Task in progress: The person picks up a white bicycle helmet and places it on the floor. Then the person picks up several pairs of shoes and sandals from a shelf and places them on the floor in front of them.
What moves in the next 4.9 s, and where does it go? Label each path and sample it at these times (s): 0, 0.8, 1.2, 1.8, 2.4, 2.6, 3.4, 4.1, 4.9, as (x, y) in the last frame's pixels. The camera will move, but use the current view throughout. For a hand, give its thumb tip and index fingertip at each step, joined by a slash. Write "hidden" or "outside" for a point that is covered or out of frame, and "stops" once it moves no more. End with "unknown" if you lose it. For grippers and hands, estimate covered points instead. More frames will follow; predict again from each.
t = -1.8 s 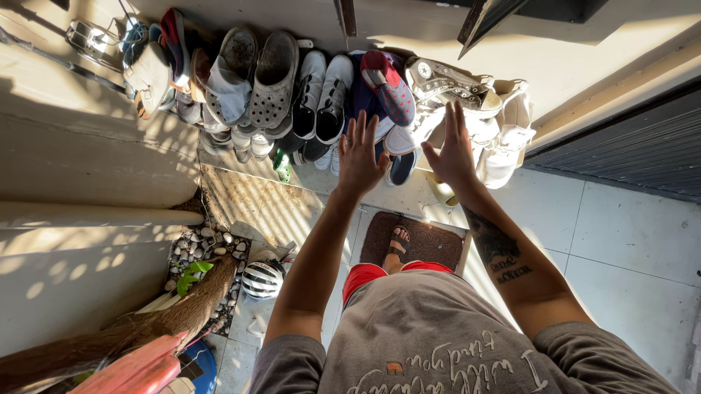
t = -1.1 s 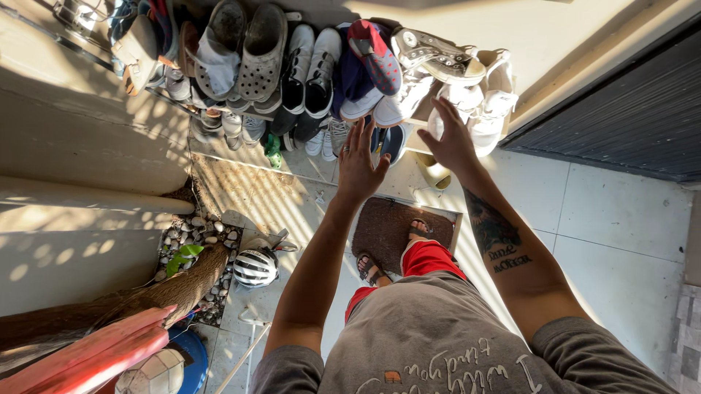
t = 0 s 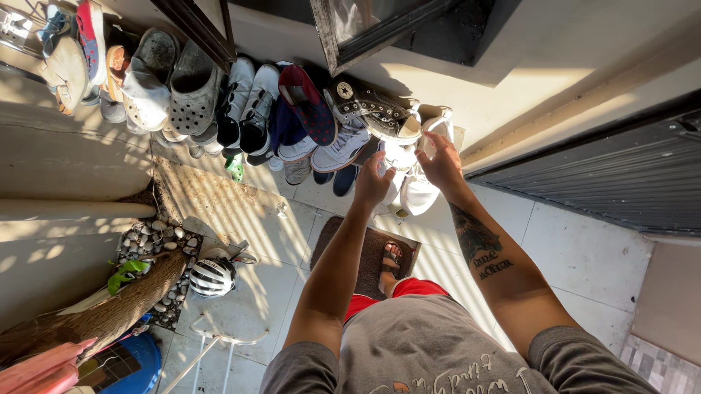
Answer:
black high-top sneaker: (370, 109) (368, 106) (367, 108) (333, 146) (248, 211) (228, 230) (218, 230) (198, 218) (212, 207)
left hand: (393, 169)/(383, 151) (385, 142)/(364, 131) (382, 145)/(351, 134) (339, 204)/(313, 180) (253, 271)/(226, 255) (233, 284)/(206, 273) (222, 258)/(202, 259) (189, 245)/(170, 241) (207, 227)/(194, 226)
right hand: (417, 152)/(424, 132) (405, 131)/(414, 121) (397, 147)/(398, 140) (351, 212)/(363, 195) (267, 268)/(277, 245) (248, 282)/(258, 258) (228, 257)/(237, 240) (197, 234)/(207, 219) (208, 217)/(216, 214)

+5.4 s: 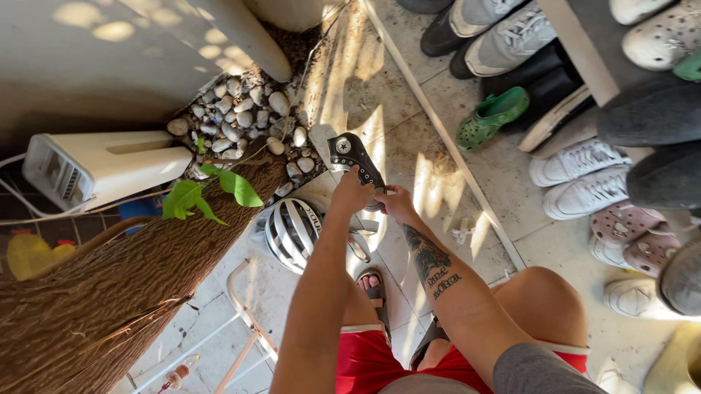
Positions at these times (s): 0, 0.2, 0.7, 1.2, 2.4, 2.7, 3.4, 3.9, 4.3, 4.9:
black high-top sneaker: (356, 162) (349, 160) (350, 157) (364, 174) stops
left hand: (371, 187)/(354, 166) (355, 183)/(339, 166) (387, 187)/(367, 170) (465, 265)/(445, 236) outside outside outside outside outside outside
right hand: (375, 194)/(382, 190) (370, 193)/(378, 185) (362, 281)/(361, 285) (467, 272)/(460, 275) outside outside outside outside outside outside

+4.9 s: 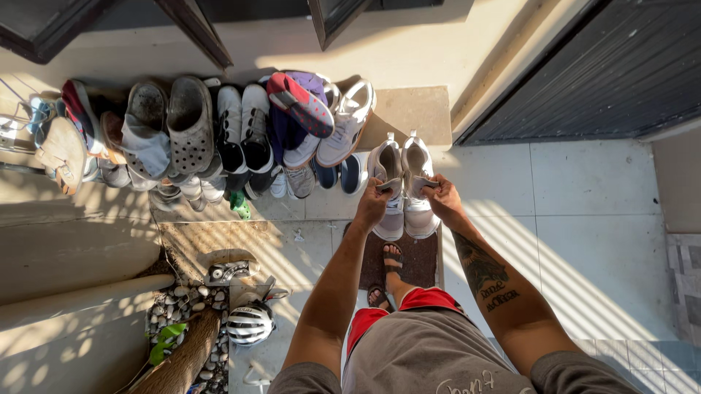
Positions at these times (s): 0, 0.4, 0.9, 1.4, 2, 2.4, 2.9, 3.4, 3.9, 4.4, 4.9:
white running sneaker: (387, 188) (390, 232) (392, 273) (388, 305) (396, 301) (396, 286) (391, 277) (391, 270) (391, 269) (398, 246) (398, 246)
white running sneaker: (418, 186) (423, 231) (424, 270) (419, 302) (424, 299) (421, 286) (413, 277) (413, 270) (414, 268) (420, 245) (420, 245)
left hand: (391, 189)/(385, 190) (395, 236)/(389, 236) (398, 283)/(391, 283) (393, 319)/(386, 318) (402, 314)/(395, 312) (402, 298)/(396, 297) (397, 286)/(393, 285) (393, 281)/(389, 281) (396, 286)/(395, 277) (407, 307)/(396, 292) (399, 336)/(388, 318)
right hand: (423, 192)/(424, 188) (426, 233)/(431, 233) (426, 274)/(432, 276) (421, 312)/(427, 314) (427, 308)/(434, 311) (425, 296)/(435, 300) (414, 286)/(422, 289) (417, 281)/(422, 283) (416, 284)/(416, 280) (416, 300)/(416, 293) (420, 312)/(417, 302)

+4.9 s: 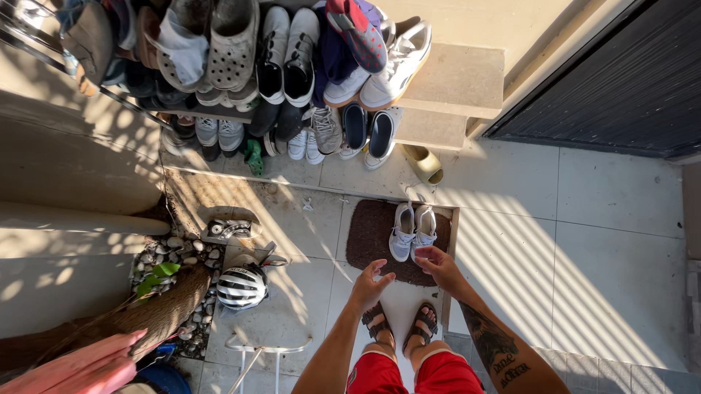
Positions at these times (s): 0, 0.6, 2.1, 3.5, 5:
red and navy slip-on shoe: (357, 33) (357, 33) (347, 44) (239, 58) (205, 28)
red and navy slip-on shoe: (123, 24) (123, 24) (123, 24) (123, 24) (154, 25)
left hand: (393, 276)/(384, 261) (356, 268)/(349, 250) (356, 89)/(345, 82) (243, 89)/(237, 84) (173, 59)/(182, 62)
right hand: (418, 259)/(416, 252) (398, 241)/(394, 235) (364, 71)/(378, 62) (260, 84)/(261, 87) (218, 55)/(224, 56)

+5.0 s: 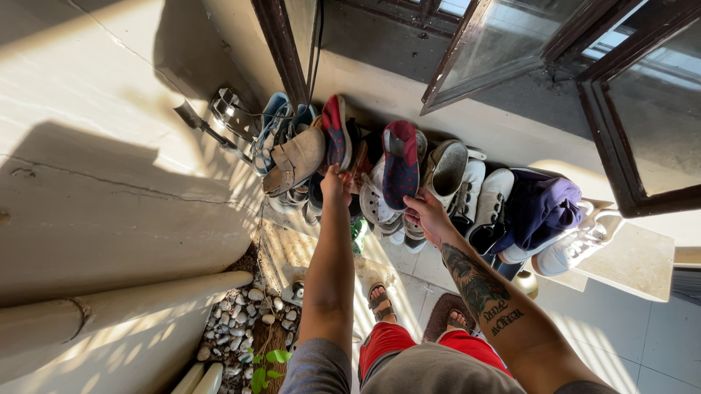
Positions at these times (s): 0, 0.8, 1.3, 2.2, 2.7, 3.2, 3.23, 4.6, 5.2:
red and navy slip-on shoe: (401, 164) (422, 205) (444, 255) (458, 322) (474, 393) outside (489, 392) (435, 346) (438, 346)
red and navy slip-on shoe: (337, 134) (387, 209) (408, 256) (424, 321) (441, 381) (457, 379) (458, 376) (415, 334) (416, 331)
left hand: (336, 163)/(341, 164) (383, 250)/(375, 247) (414, 312)/(405, 303) (430, 392)/(412, 371) outside outside outside (416, 367)/(407, 356) (422, 366)/(405, 356)
right hand: (407, 197)/(406, 192) (429, 246)/(429, 236) (464, 307)/(459, 291) (474, 384)/(469, 365) outside outside outside (436, 370)/(438, 365) (434, 374)/(445, 366)

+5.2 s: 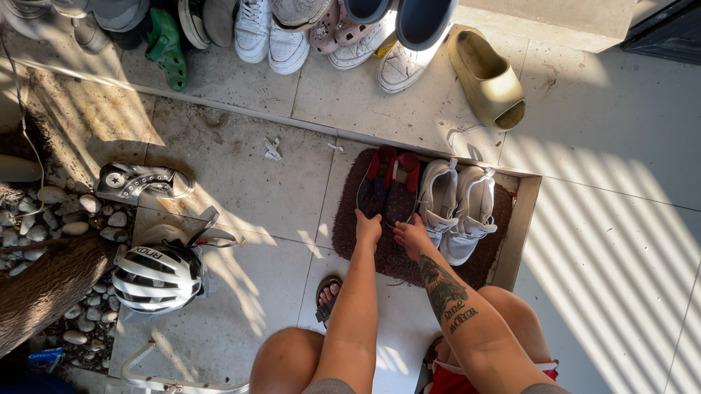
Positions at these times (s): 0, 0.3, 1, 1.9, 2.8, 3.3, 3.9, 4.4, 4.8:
red and navy slip-on shoe: (402, 189) (413, 167) stops
red and navy slip-on shoe: (375, 184) (374, 184) (389, 169) stops
left hand: (378, 215)/(354, 210) (377, 209)/(356, 202) (363, 237)/(352, 213) (289, 96)/(303, 55) outside outside outside outside outside
right hand: (397, 222)/(415, 212) (405, 219)/(420, 203) (450, 203)/(444, 183) (532, 30)/outside outside outside outside outside outside

